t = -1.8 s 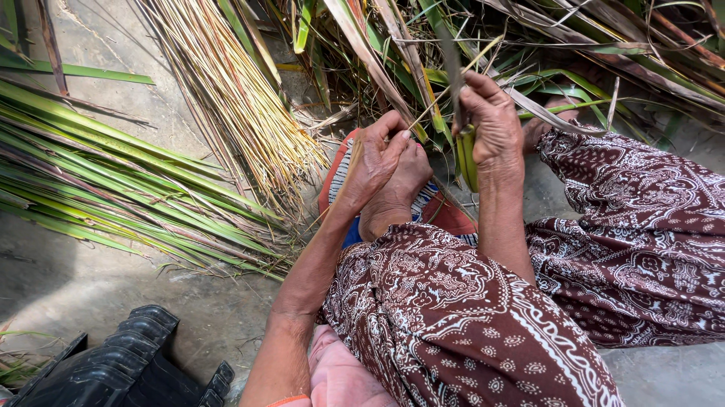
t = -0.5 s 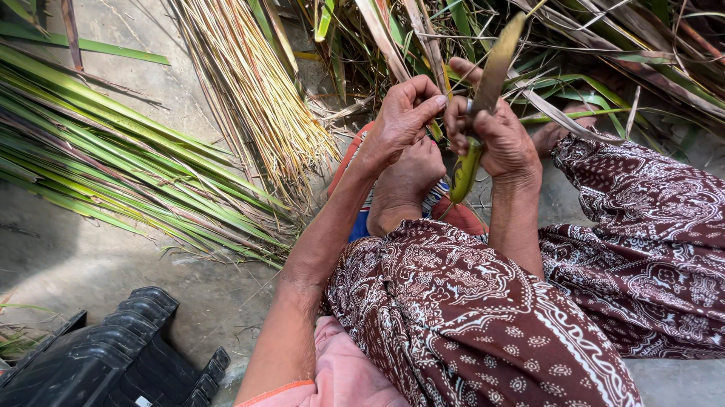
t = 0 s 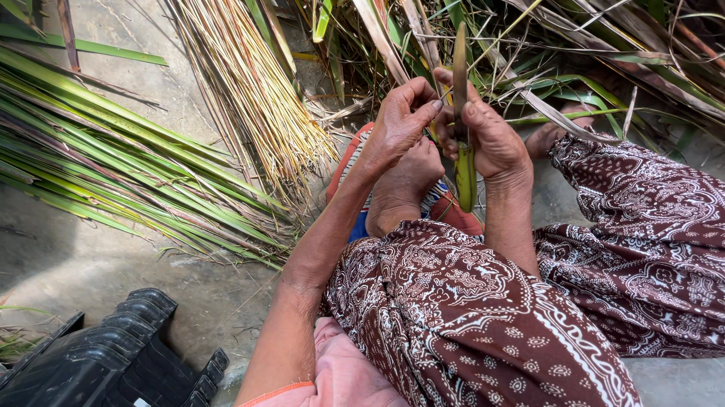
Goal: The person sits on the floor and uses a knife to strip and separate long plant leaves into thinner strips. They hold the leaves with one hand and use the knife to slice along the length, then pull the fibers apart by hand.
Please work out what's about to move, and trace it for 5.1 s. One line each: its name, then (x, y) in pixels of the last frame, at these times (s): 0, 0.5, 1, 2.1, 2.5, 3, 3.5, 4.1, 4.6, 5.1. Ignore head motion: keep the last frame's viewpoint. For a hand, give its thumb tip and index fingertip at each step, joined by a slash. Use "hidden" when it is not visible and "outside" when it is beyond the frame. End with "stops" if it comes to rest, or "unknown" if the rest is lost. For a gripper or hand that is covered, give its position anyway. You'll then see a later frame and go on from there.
knife with lime-green handle: (462, 122) (503, 110) (485, 114) (452, 133) (451, 122) (455, 123) (469, 120) (482, 116) (448, 133) (454, 128)
thin yellow leaf midrib: (481, 57) (502, 62) (504, 63) (475, 59) (470, 54) (477, 50) (488, 54) (490, 53) (478, 47) (478, 53)
left hand: (439, 105)/(428, 111) (412, 122)/(409, 131) (420, 117)/(416, 124) (442, 109)/(436, 114) (436, 113)/(436, 118) (435, 118)/(435, 122) (431, 131)/(428, 136) (430, 138)/(427, 146) (439, 102)/(437, 110) (434, 111)/(435, 115)
right hand: (464, 109)/(437, 73) (511, 82)/(493, 48) (479, 104)/(471, 78) (435, 142)/(440, 98) (440, 131)/(444, 96) (443, 135)/(446, 96) (455, 117)/(461, 88) (471, 91)/(482, 71) (431, 139)/(436, 99) (440, 129)/(443, 100)

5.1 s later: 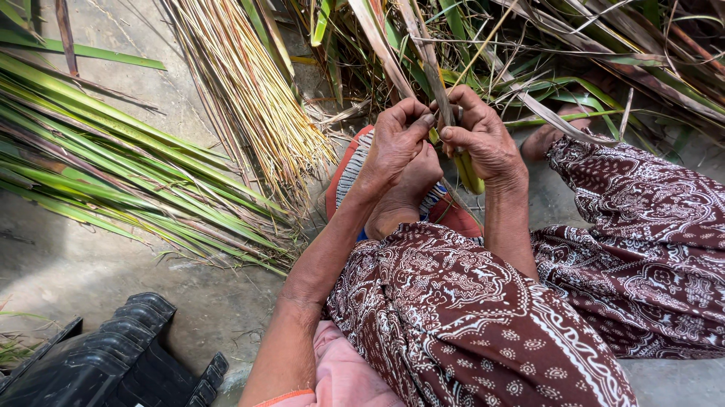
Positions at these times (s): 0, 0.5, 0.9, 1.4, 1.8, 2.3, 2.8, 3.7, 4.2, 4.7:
knife with lime-green handle: (452, 131) (461, 127) (472, 122) (476, 123) (480, 123) (480, 122) (538, 108) (521, 117) (503, 117) (484, 117)
thin yellow leaf midrib: (476, 57) (482, 58) (492, 56) (501, 54) (499, 56) (495, 55) (515, 91) hidden hidden hidden
bunch of dry and green leaves: hidden hidden hidden hidden hidden hidden hidden hidden (654, 2) outside
left hand: (433, 114)/(433, 118) (427, 119)/(428, 123) (433, 130)/(432, 135) (429, 138)/(425, 146) (421, 147)/(419, 153) (429, 140)/(430, 149) (376, 154)/(376, 155) (208, 106)/(209, 107) (340, 88)/(339, 82) outside
right hand: (438, 132)/(442, 103) (449, 118)/(454, 87) (470, 96)/(469, 71) (469, 101)/(471, 70) (465, 107)/(473, 73) (476, 93)/(476, 72) (553, 82)/(550, 66) (518, 88)/(529, 80) (507, 89)/(513, 89) (492, 89)/(491, 95)

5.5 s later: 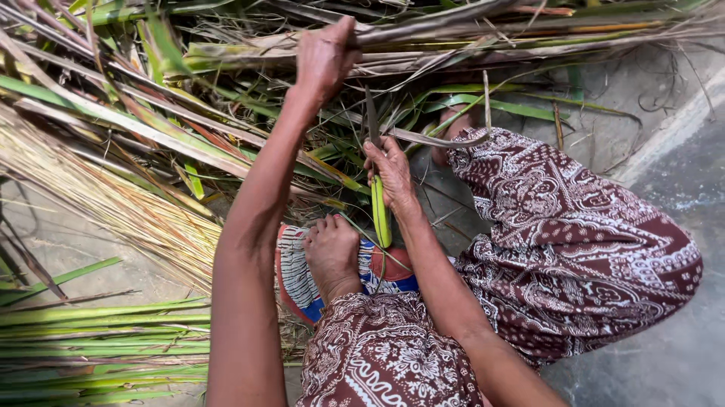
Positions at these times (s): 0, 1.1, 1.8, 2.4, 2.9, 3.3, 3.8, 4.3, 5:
knife with lime-green handle: (376, 167) (373, 172) (374, 171) (377, 172) (383, 161) (390, 165) (387, 167) (368, 169) (347, 195)
long green palm leaf: hidden hidden hidden (445, 73) (445, 73) (432, 73) (440, 73) (375, 74) (330, 98)
bunch of dry and green leaves: (408, 32) (382, 42) (354, 40) (354, 40) (354, 40) (354, 40) hidden hidden hidden
long dry brown leaf: (498, 51) (498, 51) (498, 51) (447, 75) (386, 46) hidden hidden hidden hidden
left hand: (354, 51)/(349, 43) (319, 74)/(311, 39) (258, 49)/(257, 48) (330, 94)/(327, 99) (332, 81)/(333, 82) (309, 101)/(314, 96) (331, 97)/(338, 97) (301, 107)/(298, 115) (271, 146)/(268, 151)
right hand: (365, 145)/(369, 145) (358, 155)/(363, 153) (363, 150)/(367, 152) (366, 148)/(372, 151) (379, 136)/(382, 137) (393, 139)/(394, 146) (389, 140)/(387, 147) (350, 165)/(361, 127) (322, 190)/(318, 152)

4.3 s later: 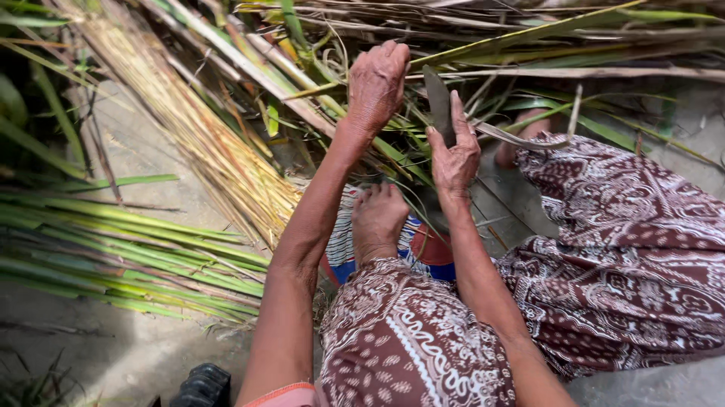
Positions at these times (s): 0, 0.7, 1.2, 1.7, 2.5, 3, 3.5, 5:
knife with lime-green handle: (449, 138) (421, 157) (422, 161) (423, 166) (562, 109) (428, 146) (390, 173) (407, 158)
long green palm leaf: (487, 45) (436, 58) (438, 58) (422, 67) (419, 145) (338, 81) (357, 86) (367, 87)
left hand: (406, 60)/(400, 67) (364, 91)/(360, 95) (362, 106)/(361, 109) (365, 112)/(361, 116) (313, 202)/(311, 214) (316, 126)/(321, 113) (353, 119)/(364, 117) (350, 78)/(356, 83)
right hand: (430, 131)/(457, 94) (398, 146)/(410, 106) (401, 153)/(403, 115) (401, 153)/(403, 117) (554, 95)/(583, 60) (441, 109)/(406, 110) (375, 155)/(374, 155) (380, 159)/(392, 162)

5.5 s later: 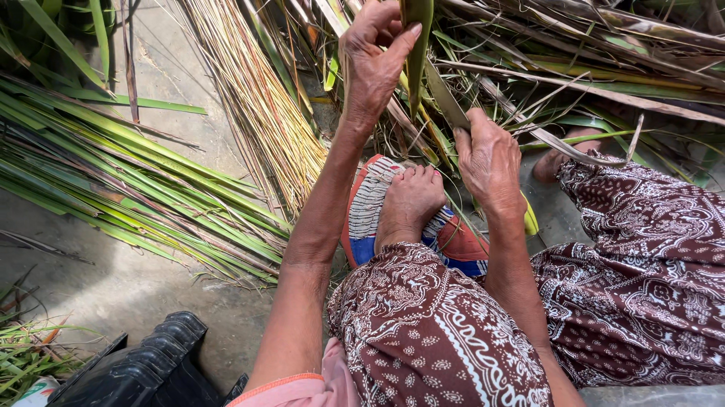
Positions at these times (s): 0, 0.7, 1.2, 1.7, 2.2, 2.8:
knife with lime-green handle: (473, 141) (476, 148) (487, 159) (486, 154) (475, 176) (467, 162)
long green palm leaf: (417, 28) (423, 34) (457, 38) (491, 47) (463, 41) (429, 49)
left hand: (416, 27)/(415, 10) (422, 50)/(423, 32) (436, 66)/(437, 71) (463, 78)/(459, 83) (459, 24)/(449, 33) (403, 2)/(374, 37)
right hand: (460, 130)/(469, 130) (457, 132)/(467, 133) (469, 136)/(467, 139) (469, 125)/(468, 128) (452, 139)/(452, 148) (450, 143)/(448, 103)

